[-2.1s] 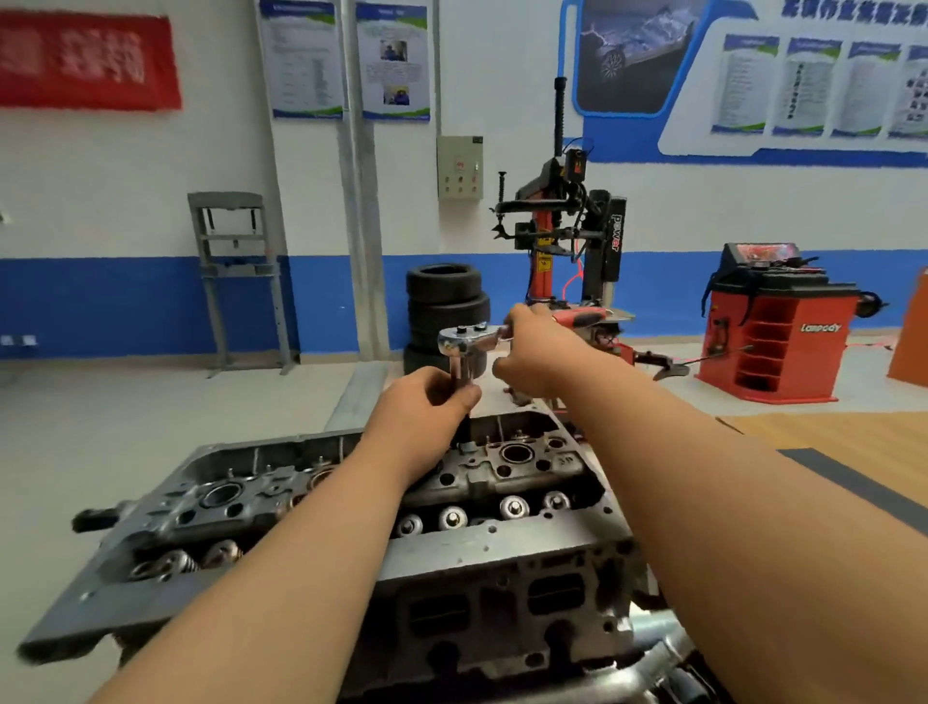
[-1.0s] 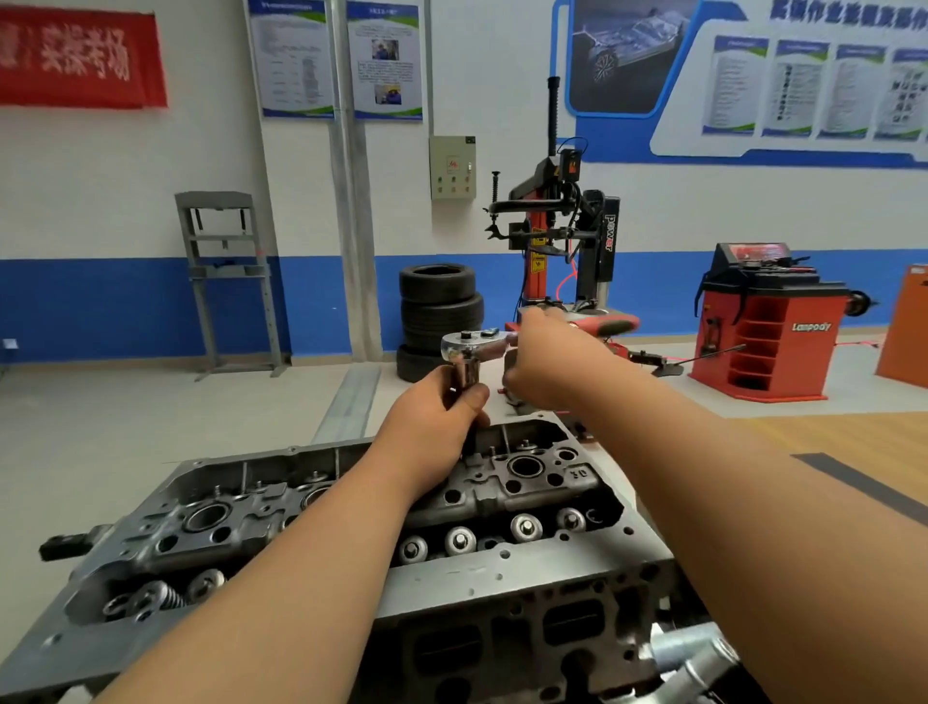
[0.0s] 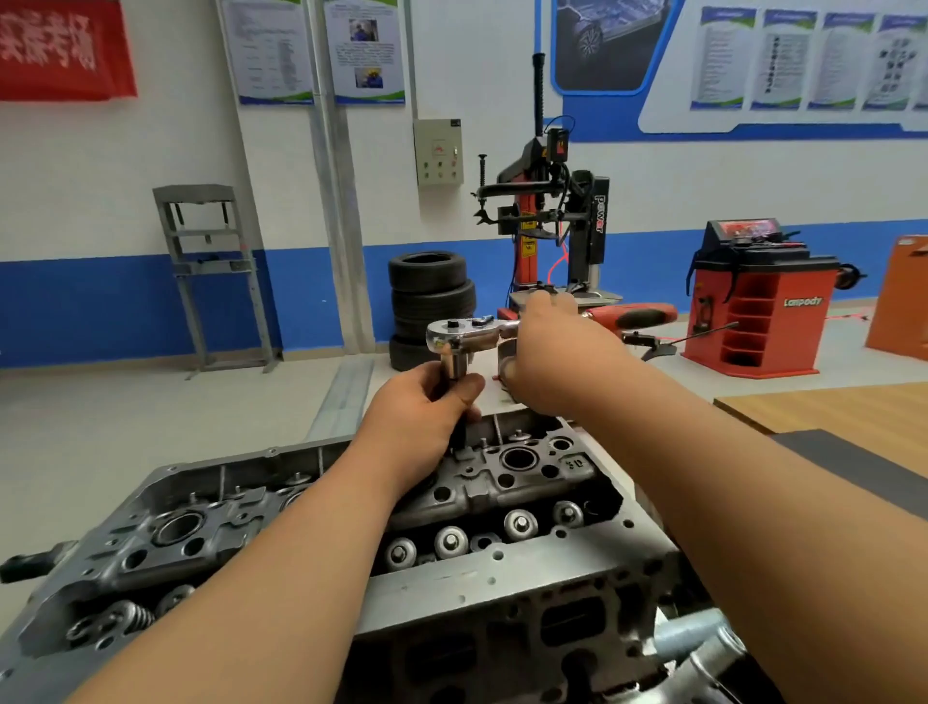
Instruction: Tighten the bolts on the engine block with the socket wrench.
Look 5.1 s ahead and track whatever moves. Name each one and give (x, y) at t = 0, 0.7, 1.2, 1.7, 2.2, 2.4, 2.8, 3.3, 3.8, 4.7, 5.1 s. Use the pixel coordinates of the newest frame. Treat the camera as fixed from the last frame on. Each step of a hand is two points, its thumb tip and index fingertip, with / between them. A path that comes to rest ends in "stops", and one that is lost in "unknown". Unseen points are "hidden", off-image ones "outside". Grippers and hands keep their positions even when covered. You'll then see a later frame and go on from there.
red-handled ratchet socket wrench: (544, 324) (489, 316) (579, 370) (505, 317) (545, 327) (467, 323) (583, 367) (501, 315) (578, 349) (578, 358) (443, 327)
right hand: (515, 363)/(529, 319) (474, 354)/(479, 313) (501, 418)/(530, 357) (484, 345)/(497, 322) (516, 347)/(527, 336) (465, 340)/(465, 311) (516, 427)/(533, 339) (480, 350)/(485, 325) (509, 374)/(547, 352) (496, 427)/(512, 318) (443, 360)/(417, 325)

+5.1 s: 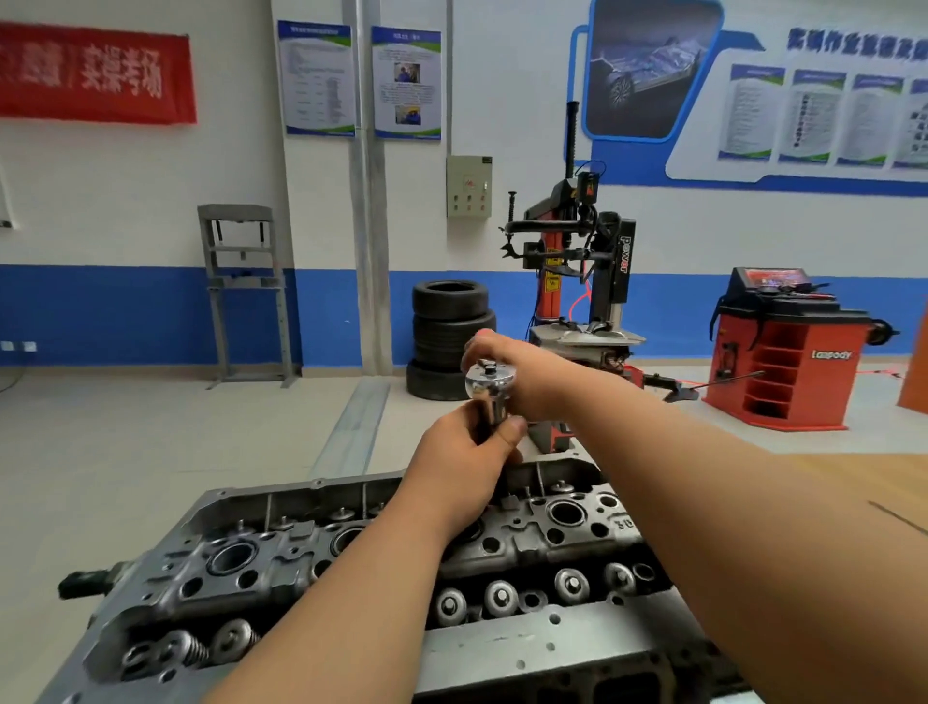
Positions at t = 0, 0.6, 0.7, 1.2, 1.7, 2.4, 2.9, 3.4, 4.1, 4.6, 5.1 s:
red-handled ratchet socket wrench: (492, 372) (636, 418) (611, 385) (596, 380) (568, 368) (631, 421) (555, 364) (607, 381) (621, 428) (549, 364) (613, 390)
left hand: (518, 412)/(520, 425) (531, 418)/(530, 435) (532, 419)/(529, 433) (524, 416)/(525, 429) (522, 417)/(513, 417) (523, 419)/(514, 418) (518, 419)/(522, 425) (517, 410)/(521, 418) (519, 417)/(525, 437) (517, 418)/(519, 448) (526, 418)/(527, 436)
right hand: (488, 403)/(463, 366) (589, 461)/(597, 381) (582, 404)/(586, 384) (580, 431)/(584, 368) (554, 401)/(552, 363) (577, 445)/(581, 408) (548, 410)/(540, 361) (572, 406)/(574, 378) (563, 496)/(580, 382) (540, 405)/(541, 358) (574, 424)/(581, 373)

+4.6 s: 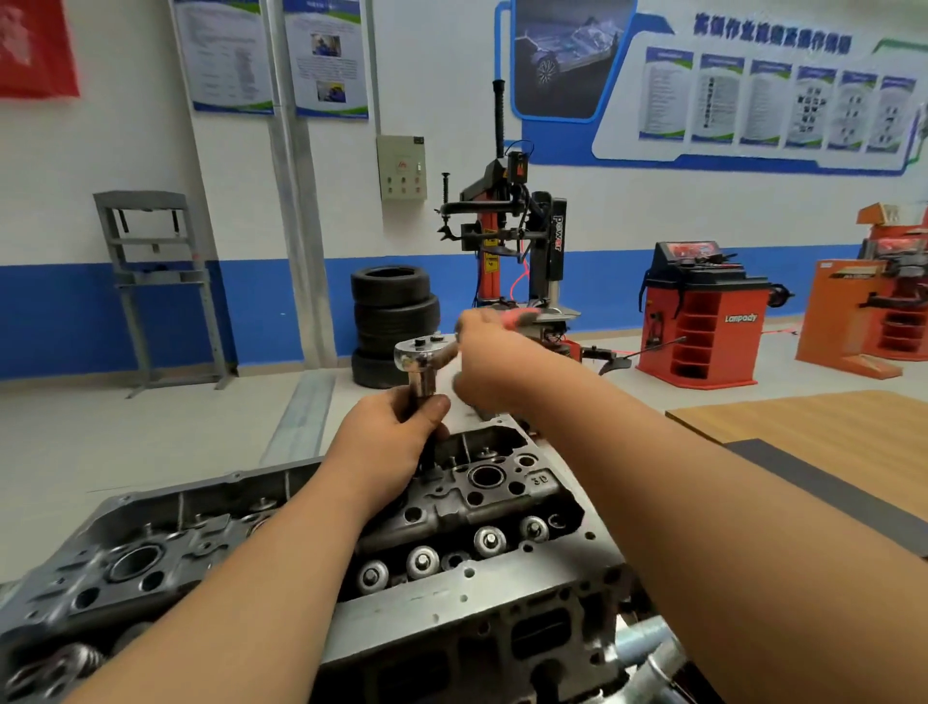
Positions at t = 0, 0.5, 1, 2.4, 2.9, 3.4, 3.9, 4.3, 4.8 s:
red-handled ratchet socket wrench: (467, 337) (526, 356) (511, 343) (449, 334) (540, 387) (486, 339) (512, 346) (537, 362) (483, 338)
left hand: (437, 391)/(441, 420) (446, 390)/(448, 408) (445, 394)/(447, 414) (435, 384)/(435, 395) (445, 389)/(447, 402) (441, 393)/(447, 412) (441, 392)/(443, 401) (438, 391)/(445, 399) (440, 385)/(436, 390)
right hand: (462, 377)/(463, 332) (492, 391)/(497, 343) (510, 389)/(493, 325) (451, 381)/(429, 325) (490, 470)/(484, 342) (486, 388)/(483, 332) (491, 364)/(500, 357) (503, 398)/(513, 356) (461, 357)/(471, 352)

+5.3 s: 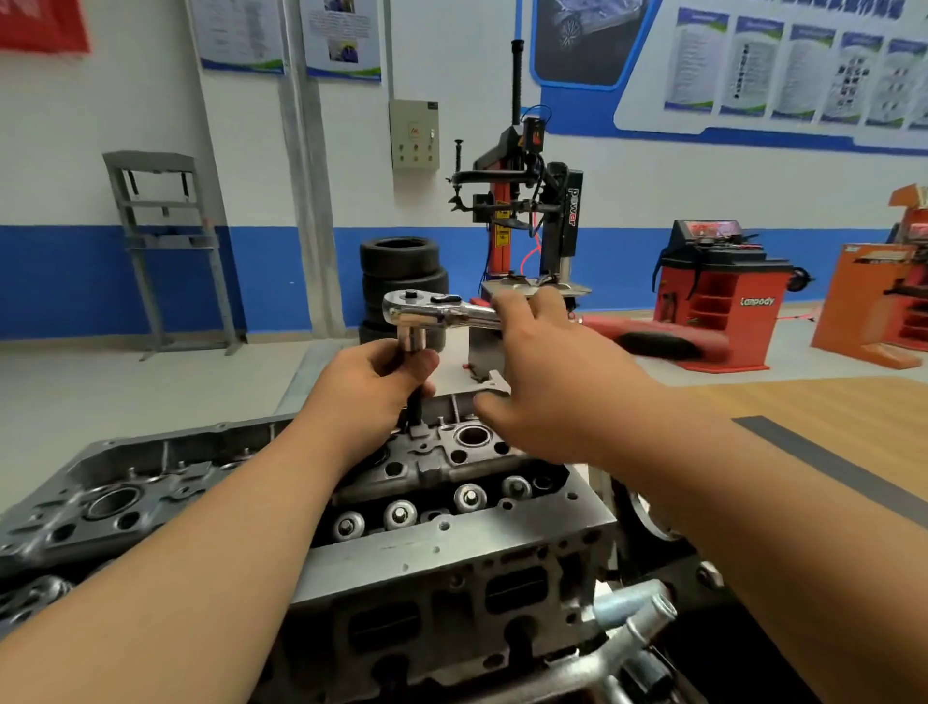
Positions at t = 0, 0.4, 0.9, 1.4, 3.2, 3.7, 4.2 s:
red-handled ratchet socket wrench: (529, 322) (485, 299) (528, 321) (420, 302) (500, 367) (531, 316) hidden
left hand: (429, 347)/(434, 369) (428, 344)/(431, 358) (429, 346)/(433, 375) (419, 349)/(426, 363) (434, 353)/(432, 339) (438, 354)/(427, 348) unknown
right hand: (475, 394)/(486, 298) (462, 335)/(469, 321) (515, 377)/(505, 316) (424, 327)/(425, 316) (538, 524)/(464, 420) (593, 332)/(559, 340) unknown

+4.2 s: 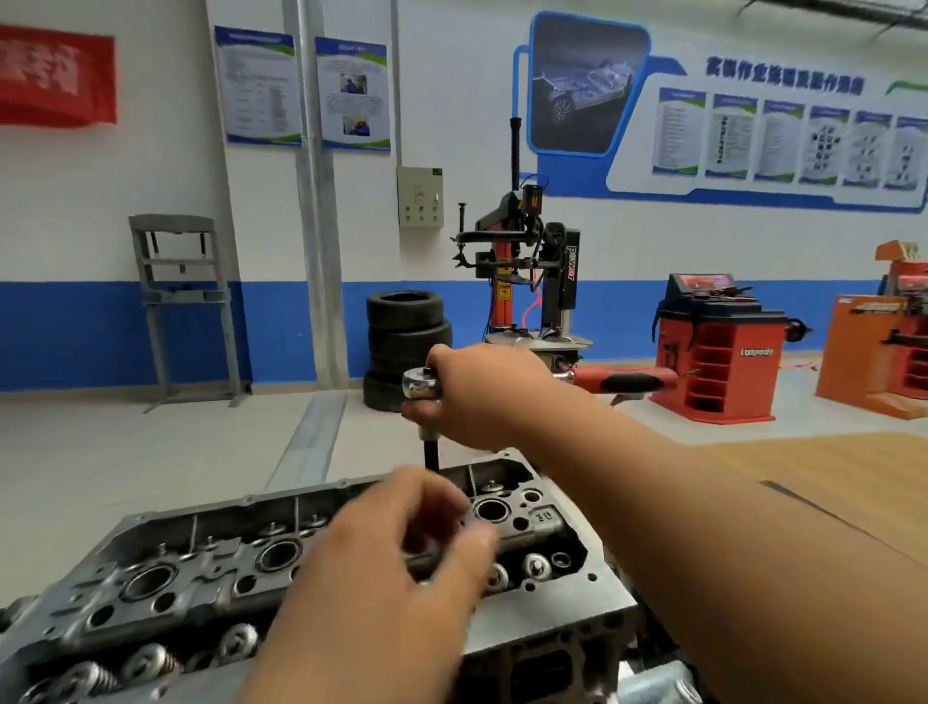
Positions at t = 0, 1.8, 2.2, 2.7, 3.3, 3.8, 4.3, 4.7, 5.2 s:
red-handled ratchet socket wrench: hidden hidden hidden hidden (554, 399) (520, 375) (508, 370) (555, 402) (422, 371)

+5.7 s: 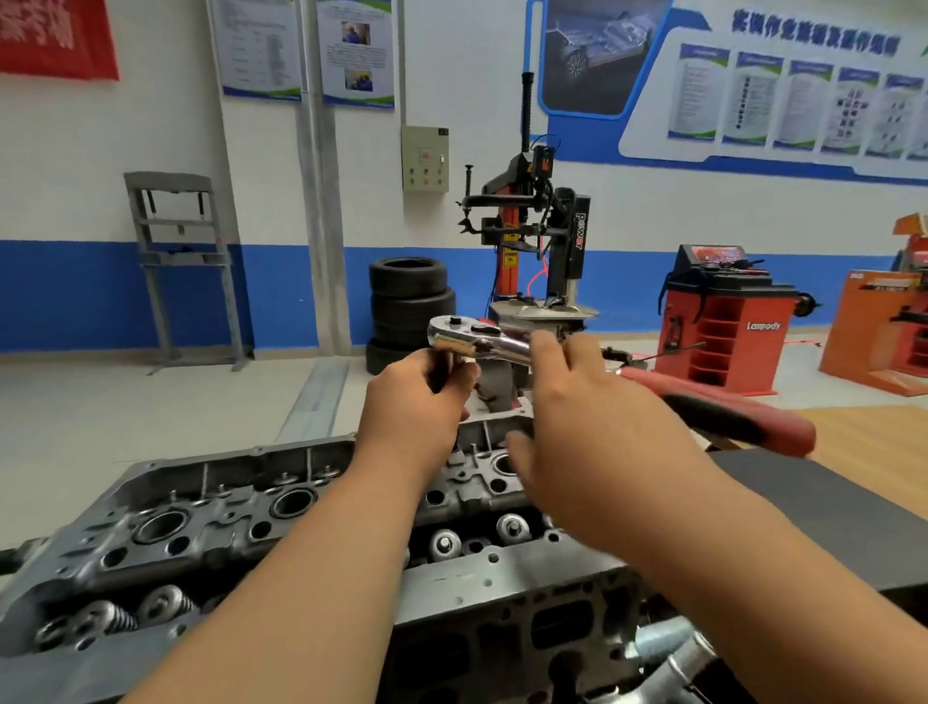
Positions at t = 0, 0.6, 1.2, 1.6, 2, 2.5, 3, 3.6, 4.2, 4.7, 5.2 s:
red-handled ratchet socket wrench: (580, 367) (503, 319) (482, 316) (576, 357) (481, 318) (582, 365) (461, 324) (566, 367) (546, 327) (482, 316) (584, 365)
left hand: (471, 360)/(475, 370) (461, 356)/(471, 371) (461, 360)/(472, 373) (471, 368)/(477, 387) (467, 363)/(465, 369) (473, 365)/(479, 382) (455, 368)/(466, 374) (470, 373)/(470, 379) (463, 374)/(471, 399) (471, 375)/(466, 385) (470, 386)/(474, 394)
right hand: (512, 426)/(527, 336) (476, 354)/(482, 314) (473, 355)/(467, 310) (525, 415)/(538, 329) (473, 355)/(470, 311) (537, 427)/(548, 329) (465, 352)/(461, 317) (516, 427)/(537, 331) (547, 368)/(532, 322) (482, 354)/(465, 315) (526, 418)/(530, 330)

